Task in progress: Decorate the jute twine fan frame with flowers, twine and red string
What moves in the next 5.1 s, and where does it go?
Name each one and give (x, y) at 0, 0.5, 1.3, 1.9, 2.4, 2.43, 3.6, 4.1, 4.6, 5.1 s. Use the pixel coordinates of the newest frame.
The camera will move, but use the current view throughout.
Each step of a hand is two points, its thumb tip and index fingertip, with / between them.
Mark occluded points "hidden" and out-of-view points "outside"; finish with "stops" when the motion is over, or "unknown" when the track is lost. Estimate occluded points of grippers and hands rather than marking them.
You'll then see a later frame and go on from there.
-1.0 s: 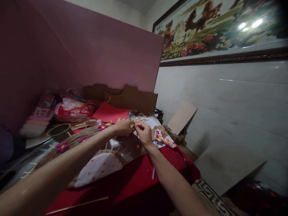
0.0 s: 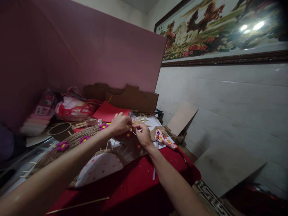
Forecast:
left hand: (130, 125)/(131, 126) (126, 127)/(128, 129) (126, 129)/(126, 131) (125, 132)/(123, 134) (125, 132)/(125, 133) (124, 132)/(124, 133) (126, 128)/(125, 130) stops
right hand: (134, 127)/(133, 128) (135, 128)/(132, 128) (134, 130)/(132, 131) (132, 130)/(131, 132) (132, 129)/(131, 131) (132, 129)/(131, 131) (131, 129)/(129, 129) (128, 130)/(127, 129) (128, 128)/(128, 130) (129, 127)/(129, 129)

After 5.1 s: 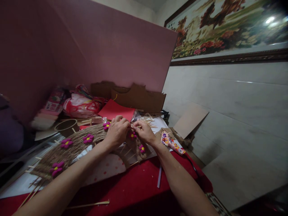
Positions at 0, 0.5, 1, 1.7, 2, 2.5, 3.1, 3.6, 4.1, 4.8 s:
left hand: (131, 128)/(130, 128) (130, 129)/(131, 129) (129, 129)/(130, 129) (129, 129)/(129, 129) (128, 129)/(127, 130) (127, 128)/(127, 130) (127, 132)/(126, 134) (125, 128)/(127, 130) (122, 125)/(123, 125) (122, 126)/(122, 126)
right hand: (134, 127)/(133, 129) (134, 126)/(131, 129) (132, 129)/(131, 130) (134, 128)/(131, 129) (137, 127)/(133, 129) (135, 128)/(132, 130) (136, 130)/(130, 132) (136, 131)/(129, 132) (136, 132)/(129, 132) (133, 135)/(127, 135)

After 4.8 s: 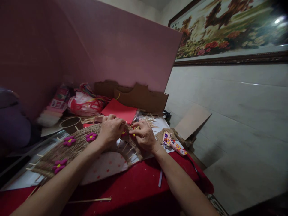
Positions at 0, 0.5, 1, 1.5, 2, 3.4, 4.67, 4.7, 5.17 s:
left hand: (125, 124)/(125, 125) (124, 124)/(124, 126) (124, 124)/(124, 125) (124, 124)/(124, 126) (124, 124)/(124, 126) (129, 135)/(130, 134) (129, 134)/(130, 134) (129, 134)/(129, 134) (131, 135)/(133, 131)
right hand: (135, 134)/(129, 134) (134, 135)/(128, 136) (136, 132)/(130, 133) (136, 133)/(129, 135) (136, 133)/(129, 133) (138, 122)/(135, 125) (140, 120)/(134, 126) stops

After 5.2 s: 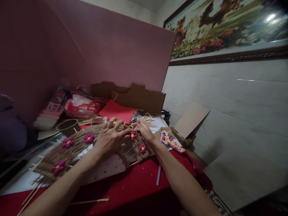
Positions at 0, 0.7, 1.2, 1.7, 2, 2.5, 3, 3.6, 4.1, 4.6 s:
thin bamboo stick: hidden hidden hidden hidden hidden hidden hidden hidden (144, 129) (150, 131)
left hand: (128, 135)/(130, 131) (123, 135)/(124, 132) (123, 135)/(125, 132) (123, 135)/(124, 132) (123, 135)/(125, 132) (123, 136)/(125, 132) (124, 136)/(126, 133) (131, 144)/(132, 140) (133, 149)/(132, 144) (132, 149)/(131, 146)
right hand: (137, 120)/(132, 126) (133, 132)/(134, 127) (137, 136)/(134, 127) (138, 135)/(133, 127) (138, 138)/(133, 129) (140, 139)/(133, 130) (138, 136)/(133, 129) (137, 127)/(132, 126) (147, 133)/(146, 131) (158, 137)/(158, 137)

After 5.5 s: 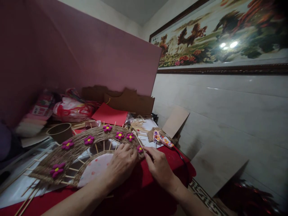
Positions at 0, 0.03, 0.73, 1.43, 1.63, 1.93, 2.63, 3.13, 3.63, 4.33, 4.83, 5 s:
thin bamboo stick: (140, 141) (139, 142) (138, 142) (139, 142) (142, 139) (142, 135) (142, 135) (142, 135) (144, 136) (142, 149) stops
right hand: (146, 153)/(140, 149) (146, 154)/(139, 149) (145, 155)/(138, 151) (146, 152)/(140, 147) (150, 146)/(144, 142) (152, 141)/(146, 139) (152, 142)/(145, 139) (152, 140)/(145, 136) (154, 140)/(148, 138) (153, 160)/(146, 159) (153, 159)/(146, 158) (154, 159)/(147, 157)

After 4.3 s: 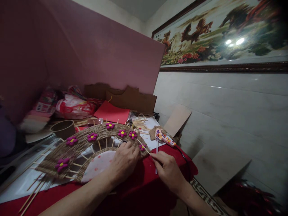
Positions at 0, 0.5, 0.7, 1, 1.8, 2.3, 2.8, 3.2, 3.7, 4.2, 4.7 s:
thin bamboo stick: (144, 147) (143, 146) (145, 146) (145, 146) (146, 151) (146, 152) (146, 155) (146, 157) (148, 160) stops
left hand: (139, 154)/(138, 155) (139, 154)/(138, 155) (138, 154)/(138, 155) (138, 154)/(138, 155) (138, 155)/(138, 155) (138, 155)/(137, 156) (138, 155)/(138, 154) (138, 155)/(138, 154) (135, 150)/(134, 156) stops
right hand: (155, 157)/(148, 157) (155, 157)/(147, 156) (156, 157)/(149, 155) (155, 157)/(148, 156) (158, 163)/(150, 162) (158, 164)/(150, 162) (159, 167)/(151, 167) (159, 169)/(151, 168) (161, 171)/(153, 171) (162, 172)/(155, 173) (161, 173)/(154, 174)

